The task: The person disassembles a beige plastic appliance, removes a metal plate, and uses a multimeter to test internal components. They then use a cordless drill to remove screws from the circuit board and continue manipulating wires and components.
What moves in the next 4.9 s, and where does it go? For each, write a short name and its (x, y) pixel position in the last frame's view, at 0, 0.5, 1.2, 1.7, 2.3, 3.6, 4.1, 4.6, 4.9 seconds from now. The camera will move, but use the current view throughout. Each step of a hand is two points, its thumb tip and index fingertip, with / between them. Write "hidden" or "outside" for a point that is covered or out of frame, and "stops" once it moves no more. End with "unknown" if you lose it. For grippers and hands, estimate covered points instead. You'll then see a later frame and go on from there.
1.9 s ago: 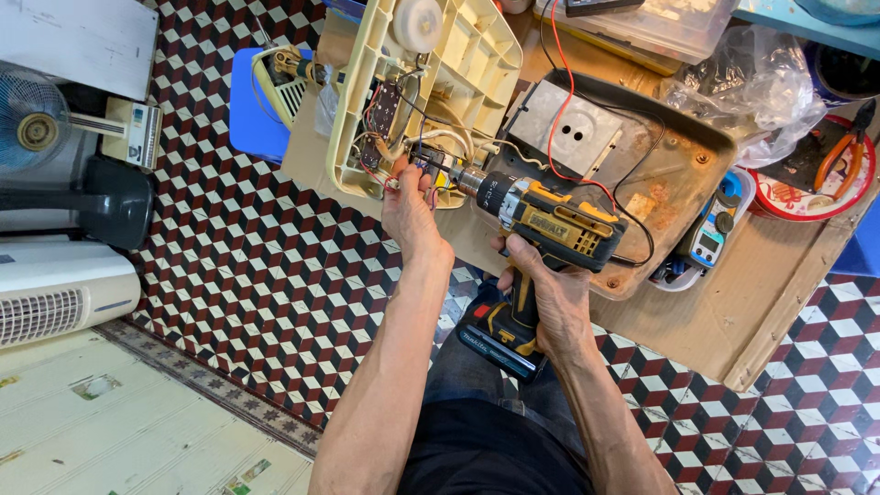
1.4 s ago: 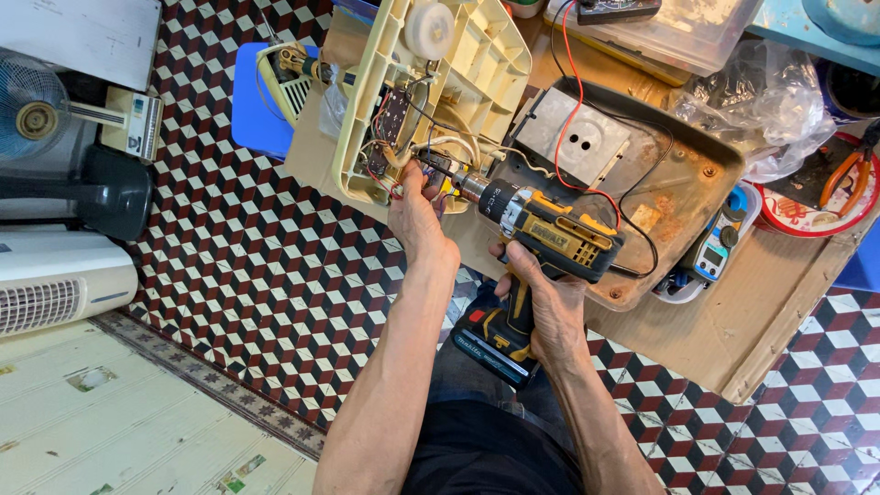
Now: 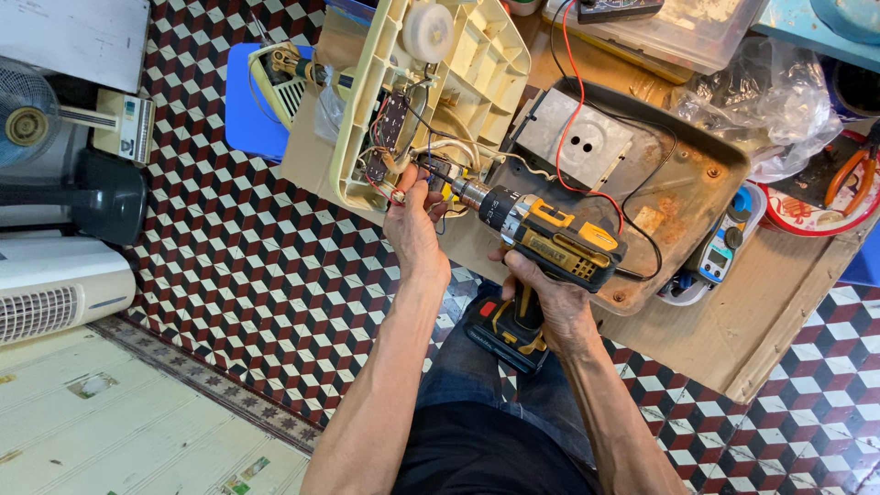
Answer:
yellow and black cordless drill: (547, 250) (548, 243) (548, 245) (548, 248) (555, 243) (789, 359) (786, 330) stops
beige plastic fan base: (429, 104) (429, 104) (430, 104) (428, 102) (427, 100) (424, 89) (442, 72) (452, 68) (451, 65)
left hand: (420, 182)/(418, 165) (419, 183)/(416, 165) (421, 177)/(418, 165) (420, 172)/(416, 162) (412, 146)/(420, 171) (414, 143)/(417, 153) (443, 124)/(443, 128) (450, 129)/(455, 131) (445, 134)/(454, 140)
right hand: (511, 257)/(511, 240) (514, 259)/(514, 242) (514, 259)/(511, 252) (516, 259)/(514, 249) (517, 257)/(512, 255) (786, 312)/(764, 297) (711, 253)/(699, 257) (465, 133)/(460, 122) (459, 131)/(464, 129)

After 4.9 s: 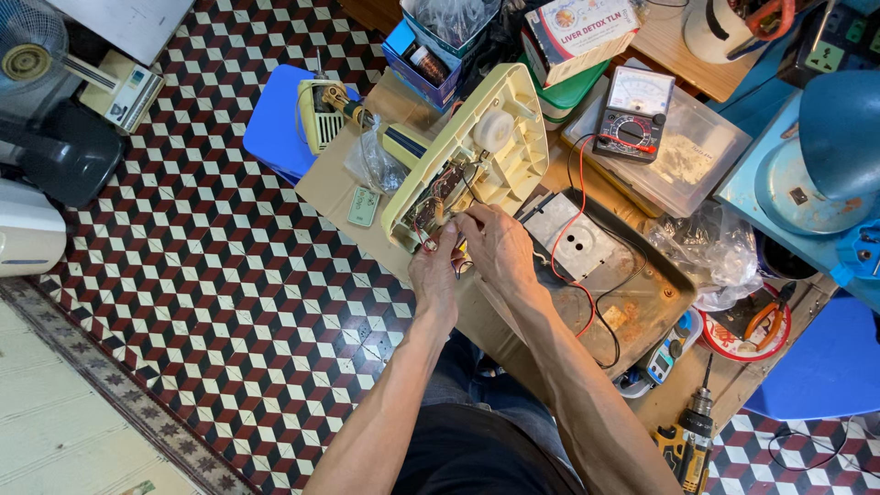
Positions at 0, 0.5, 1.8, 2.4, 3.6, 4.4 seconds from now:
cream sleeved wire bundle: (451, 214) (449, 216) (442, 214) (450, 195) (433, 227) (442, 218)
left hand: (450, 217)/(455, 222) (454, 224)/(454, 214) (424, 221)/(434, 181) (428, 200)/(428, 177) (406, 234)/(415, 209) (413, 239)/(404, 224)
right hand: (462, 218)/(466, 216) (451, 226)/(457, 223) (438, 234)/(444, 218) (455, 212)/(466, 191) (451, 233)/(444, 220) (501, 226)/(491, 216)

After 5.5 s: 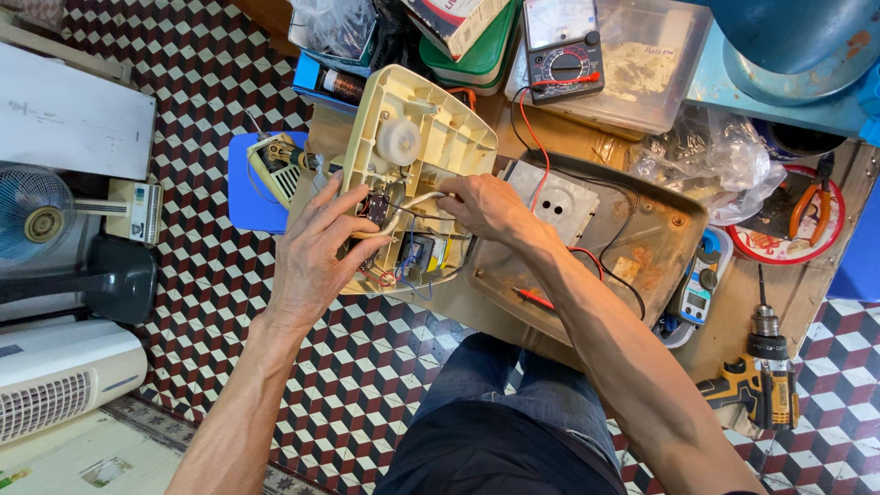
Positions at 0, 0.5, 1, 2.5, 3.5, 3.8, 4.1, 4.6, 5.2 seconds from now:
cream sleeved wire bundle: (406, 206) (407, 211) (402, 211) (386, 195) (392, 192) (396, 182) (395, 180) (397, 180) (389, 175)
left hand: (385, 247)/(373, 232) (383, 239)/(367, 225) (382, 232)/(371, 222) (378, 209)/(354, 202) (382, 211)/(367, 170) (374, 197)/(362, 179) (369, 190)/(357, 176) (372, 188)/(363, 175) (374, 188)/(363, 170)
right hand: (432, 198)/(430, 191) (444, 198)/(445, 197) (418, 205)/(422, 189) (410, 186)/(415, 179) (419, 179)/(422, 170) (417, 184)/(421, 176) (422, 193)/(433, 182) (432, 196)/(421, 194) (399, 184)/(403, 174)

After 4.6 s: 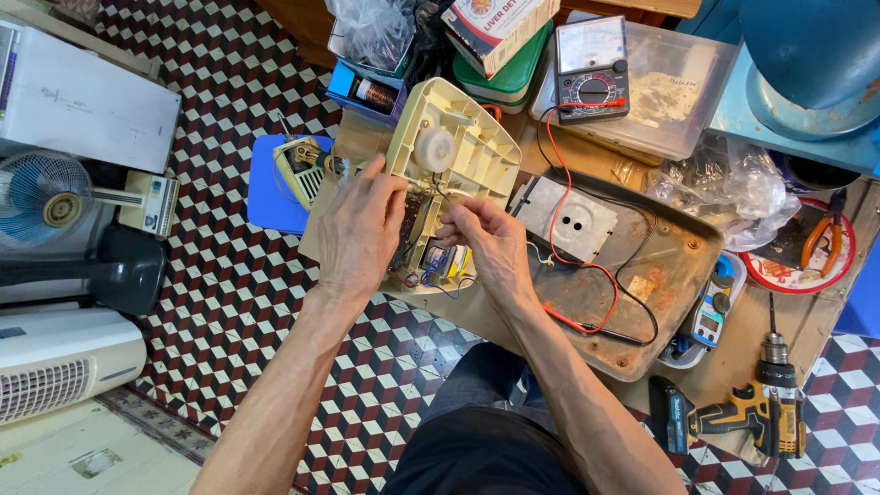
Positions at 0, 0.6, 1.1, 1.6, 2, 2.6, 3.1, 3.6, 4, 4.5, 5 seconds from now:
beige plastic fan base: (444, 186) (443, 186) (444, 189) (447, 187) (445, 185) (433, 209) (421, 214) (412, 214) (421, 207) (475, 168) (503, 157)
cream sleeved wire bundle: (426, 191) (419, 186) (416, 188) (421, 191) (426, 191) (435, 208) (422, 211) (413, 212) (425, 208) (474, 176) (511, 159)
left hand: (403, 197)/(396, 184) (405, 197)/(396, 179) (405, 200)/(394, 190) (408, 198)/(398, 186) (411, 196)/(399, 186) (406, 224)/(395, 215) (394, 229)/(380, 220) (384, 235)/(369, 226) (398, 218)/(380, 208) (448, 185)/(437, 172) (484, 166)/(475, 152)
right hand: (458, 209)/(447, 206) (427, 195)/(432, 186) (420, 200)/(428, 192) (448, 206)/(446, 199) (460, 211)/(457, 210) (606, 229)/(608, 217) outside outside outside (588, 257)/(573, 256) (578, 244)/(563, 242)

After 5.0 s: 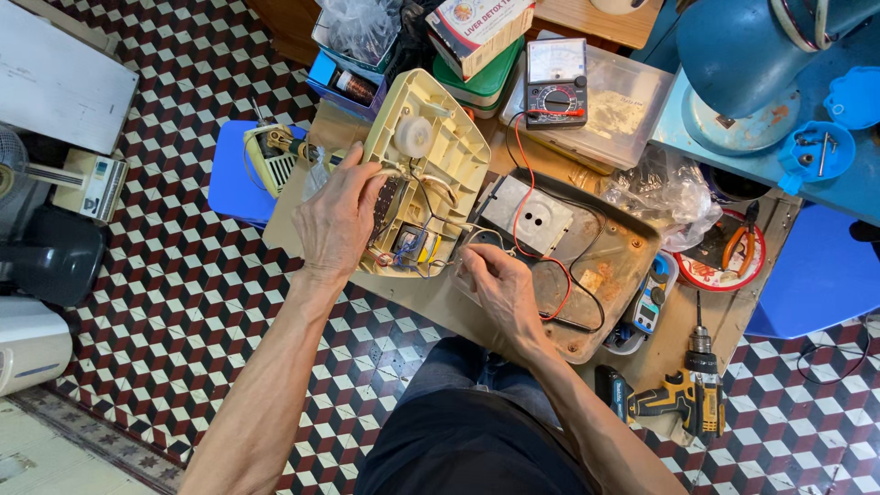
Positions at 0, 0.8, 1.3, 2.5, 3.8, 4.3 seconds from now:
beige plastic fan base: (418, 173) (478, 149) (503, 169) stops
cream sleeved wire bundle: (404, 175) (483, 172) hidden hidden (501, 223) hidden
left hand: (381, 179)/(372, 166) (480, 177)/(441, 147) (634, 234)/(623, 228) (675, 358)/(677, 352) (478, 216)/(482, 212) (570, 406)/(578, 392)
right hand: (468, 254)/(459, 252) (566, 251)/(552, 249) (692, 313)/(668, 312) (715, 418)/(726, 396) (528, 257)/(525, 246) (573, 447)/(554, 430)

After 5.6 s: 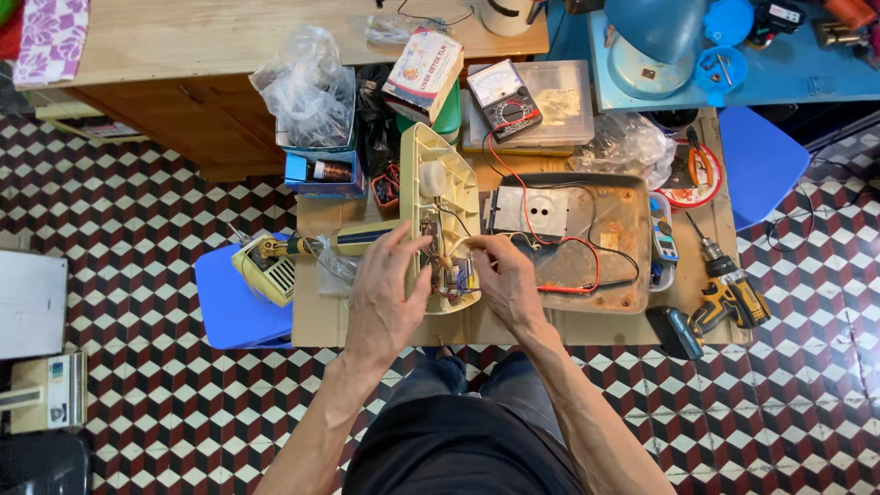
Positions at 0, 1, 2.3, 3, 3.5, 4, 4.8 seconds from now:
beige plastic fan base: (441, 220) (402, 227) (398, 229) (387, 236) (384, 246) (380, 256) (384, 257)
cream sleeved wire bundle: (445, 256) (413, 242) (397, 221) (388, 217) (386, 227) (385, 234) (383, 239)
left hand: (426, 274)/(422, 241) (410, 255)/(400, 242) (401, 230)/(388, 218) (380, 223)/(370, 211) (374, 236)/(369, 223) (374, 243)/(366, 234) (377, 245)/(367, 234)
right hand: (477, 250)/(470, 239) (420, 232)/(425, 227) (433, 247)/(422, 209) (406, 236)/(410, 217) (400, 232)/(405, 233) (399, 238)/(405, 229) (409, 239)/(399, 237)

